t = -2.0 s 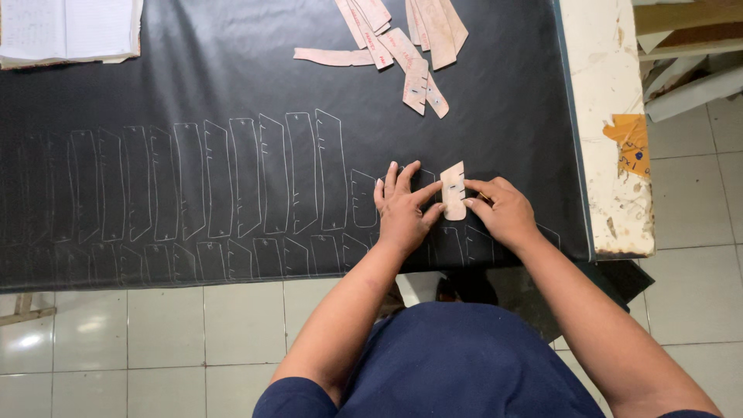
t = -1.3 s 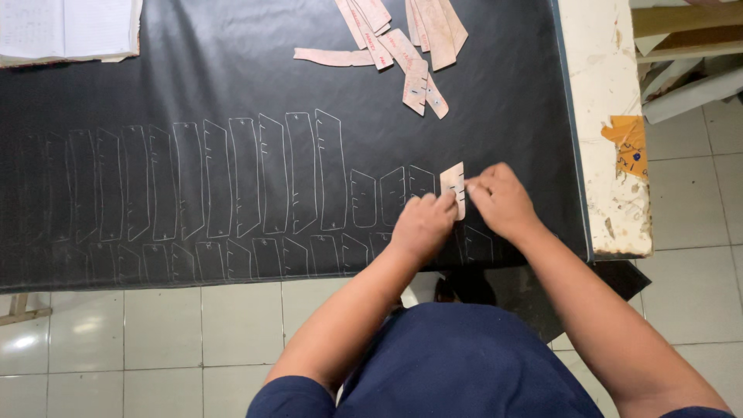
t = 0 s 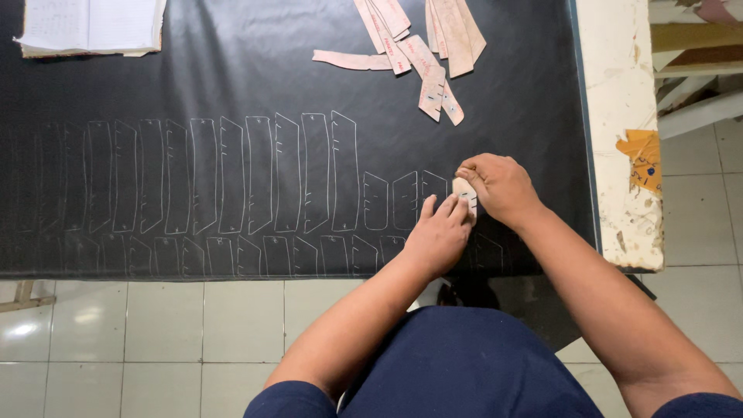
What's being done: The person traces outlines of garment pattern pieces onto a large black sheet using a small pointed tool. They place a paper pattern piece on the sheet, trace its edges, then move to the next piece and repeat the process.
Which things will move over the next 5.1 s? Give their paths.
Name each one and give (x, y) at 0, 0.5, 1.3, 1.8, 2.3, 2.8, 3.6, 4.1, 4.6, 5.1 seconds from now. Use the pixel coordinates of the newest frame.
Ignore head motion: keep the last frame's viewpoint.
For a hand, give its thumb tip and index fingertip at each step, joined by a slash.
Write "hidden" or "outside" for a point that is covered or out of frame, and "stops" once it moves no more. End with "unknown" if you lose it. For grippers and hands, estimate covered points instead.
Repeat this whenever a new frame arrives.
small notched pattern piece: (466, 197) (466, 194) (465, 195) (465, 195) (464, 196) (465, 197) (465, 194) (465, 197) (464, 198) (487, 198)
thin yellow tracing tool: hidden (479, 171) (482, 182) (483, 197) (484, 206) (481, 227) (479, 207) (478, 195) (487, 187) (505, 201)
left hand: (462, 233)/(469, 214) (463, 226)/(469, 212) (456, 226)/(468, 214) (454, 224)/(467, 213) (450, 221)/(464, 214) (444, 218)/(465, 216) (444, 220)/(463, 213) (447, 226)/(465, 213) (450, 222)/(461, 207) (471, 199)/(471, 187)
right hand: (461, 170)/(462, 170) (482, 168)/(485, 168) (488, 182)/(490, 180) (491, 197)/(491, 194) (490, 207)/(492, 202) (480, 234)/(484, 229) (469, 211)/(471, 211) (484, 193)/(484, 192) (489, 195)/(485, 193) (491, 204)/(492, 203)

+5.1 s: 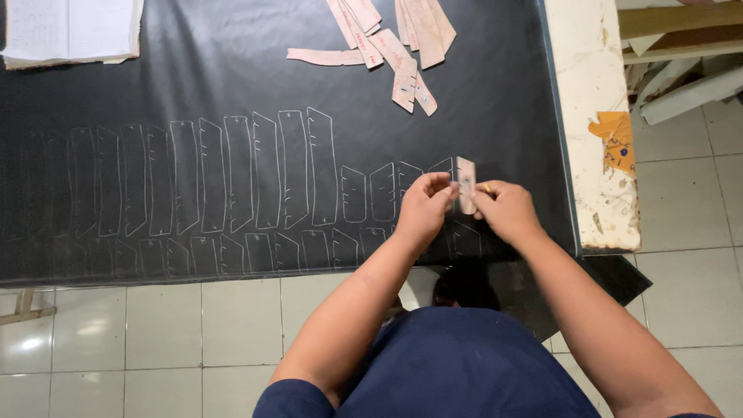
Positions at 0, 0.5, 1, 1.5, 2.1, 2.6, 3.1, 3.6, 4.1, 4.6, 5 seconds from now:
thin yellow tracing tool: (484, 188) (500, 189) (500, 193) (497, 193) hidden hidden hidden hidden hidden (488, 178) (487, 211)
left hand: (449, 187)/(449, 176) (459, 205)/(458, 178) (459, 206)/(459, 180) (457, 205)/(460, 183) (471, 226)/(462, 197) (475, 224)/(463, 193) (476, 222)/(468, 198) (472, 222)/(474, 199) (467, 217)/(474, 207) (459, 208)/(470, 197) (447, 203)/(470, 199)
right hand: (470, 192)/(472, 191) (484, 195)/(486, 179) (484, 198)/(482, 179) (484, 197)/(482, 179) (463, 188)/(464, 190) (464, 183)/(466, 184) (466, 172)/(468, 172) (465, 157)/(465, 157) (471, 152)/(471, 152) (493, 179)/(493, 175) (489, 218)/(488, 210)

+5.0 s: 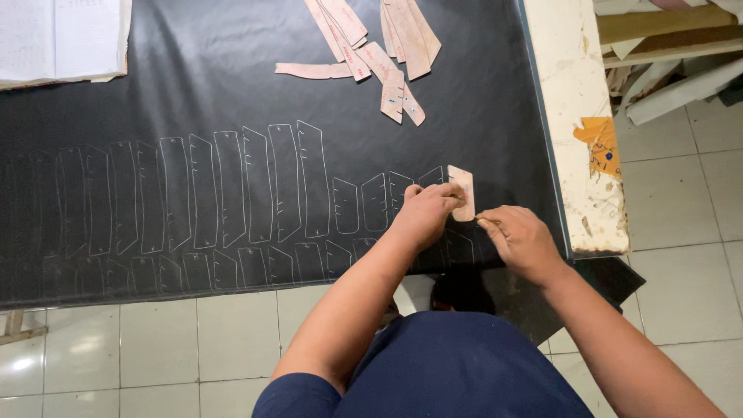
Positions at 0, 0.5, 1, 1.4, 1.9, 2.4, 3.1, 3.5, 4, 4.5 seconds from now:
small notched pattern piece: (463, 193) (463, 193) (461, 194) (461, 193) (461, 193) (488, 189) stops
thin yellow tracing tool: (479, 218) (482, 211) (484, 203) (474, 191) (485, 198) (514, 196) hidden hidden hidden hidden
left hand: (440, 210)/(462, 206) (446, 214)/(458, 210) (440, 225)/(460, 206) (436, 223)/(459, 204) (455, 204)/(457, 190) (470, 204)/(470, 190) (476, 216)/(479, 193) (475, 215)/(479, 194) (482, 216)/(478, 196) (485, 227)/(488, 213)
right hand: (481, 225)/(480, 217) (466, 235)/(465, 227) (485, 208)/(484, 202) (479, 192)/(477, 188) (475, 203)/(471, 191) (496, 203)/(502, 196) (503, 203)/(502, 196) (503, 205)/(502, 197) (502, 206)/(502, 197) (510, 188)/(508, 184)

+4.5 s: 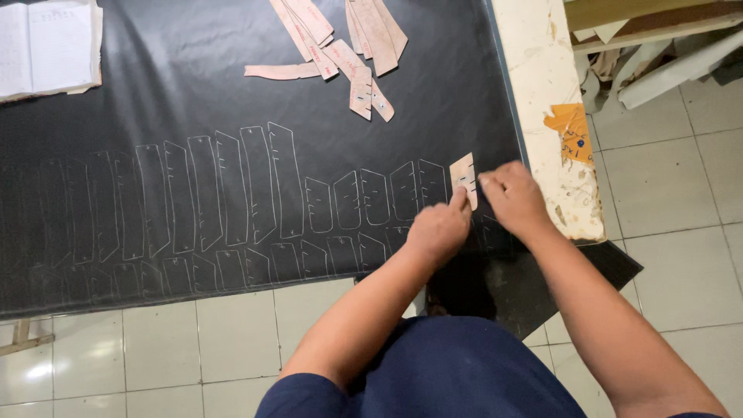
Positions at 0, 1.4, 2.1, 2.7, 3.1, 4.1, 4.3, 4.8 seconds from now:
thin yellow tracing tool: hidden (477, 151) (476, 164) (478, 180) (480, 186) (482, 191) (481, 209) (483, 206)
left hand: (462, 219)/(465, 205) (460, 215)/(466, 203) (455, 214)/(466, 200) (452, 212)/(466, 200) (450, 211)/(468, 200) (445, 207)/(468, 200) (445, 205)/(469, 200) (439, 199)/(462, 197)
right hand: (482, 179)/(482, 175) (478, 146)/(480, 144) (482, 162)/(484, 159) (482, 175)/(483, 172) (484, 187)/(486, 184) (488, 196)/(489, 191) (483, 215)/(486, 208) (469, 217)/(465, 205)

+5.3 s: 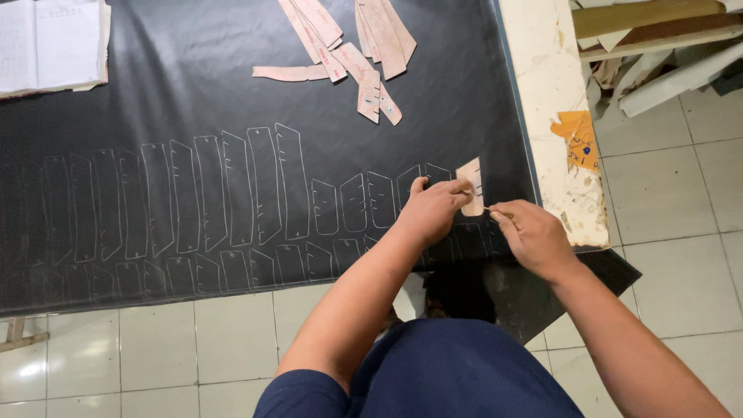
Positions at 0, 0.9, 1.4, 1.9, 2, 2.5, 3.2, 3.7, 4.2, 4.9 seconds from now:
thin yellow tracing tool: (491, 209) (491, 214) (485, 183) hidden hidden hidden hidden hidden hidden hidden
long curved pattern strip: hidden hidden hidden hidden hidden (498, 175) (516, 182) (524, 186) (533, 176) (441, 50)
left hand: (447, 204)/(473, 199) (452, 210)/(469, 199) (453, 220)/(466, 198) (450, 224)/(467, 196) (457, 228)/(469, 197) (491, 196)/(476, 202) (462, 189)/(459, 196) (483, 201)/(469, 210) (485, 206)/(471, 206) (460, 213)/(465, 200)
right hand: (494, 216)/(492, 209) (494, 214)/(496, 208) (488, 183)/(485, 179) (530, 173)/(526, 169) (533, 180)/(544, 173) (490, 224)/(485, 211) (504, 190)/(528, 164) (513, 181)/(533, 169) (522, 172)/(550, 147) (485, 137)/(497, 135)

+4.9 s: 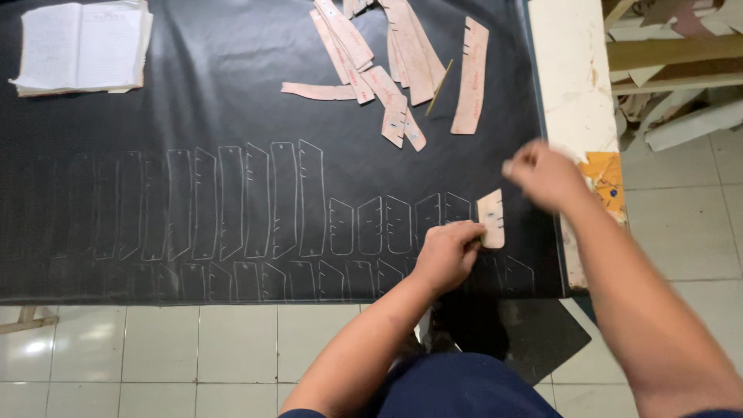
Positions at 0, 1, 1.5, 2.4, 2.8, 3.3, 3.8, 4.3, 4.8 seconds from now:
small notched pattern piece: (491, 219) (518, 213) (517, 220) (516, 220) (516, 221) (516, 221) (515, 219) stops
left hand: (477, 245)/(483, 232) (495, 248)/(501, 223) (496, 248)/(508, 224) (494, 245)/(507, 227) (491, 247)/(506, 226) (497, 252)/(505, 228) (504, 249)/(510, 239) (515, 269)/(506, 238) (520, 266)/(510, 230)
right hand: (509, 170)/(521, 167) (525, 232)/(530, 226) (531, 247)/(530, 224) (531, 249)/(528, 225) (526, 249)/(529, 226) (524, 250)/(528, 228) (529, 246)/(527, 226) (513, 227)/(514, 226) (515, 222)/(516, 218)

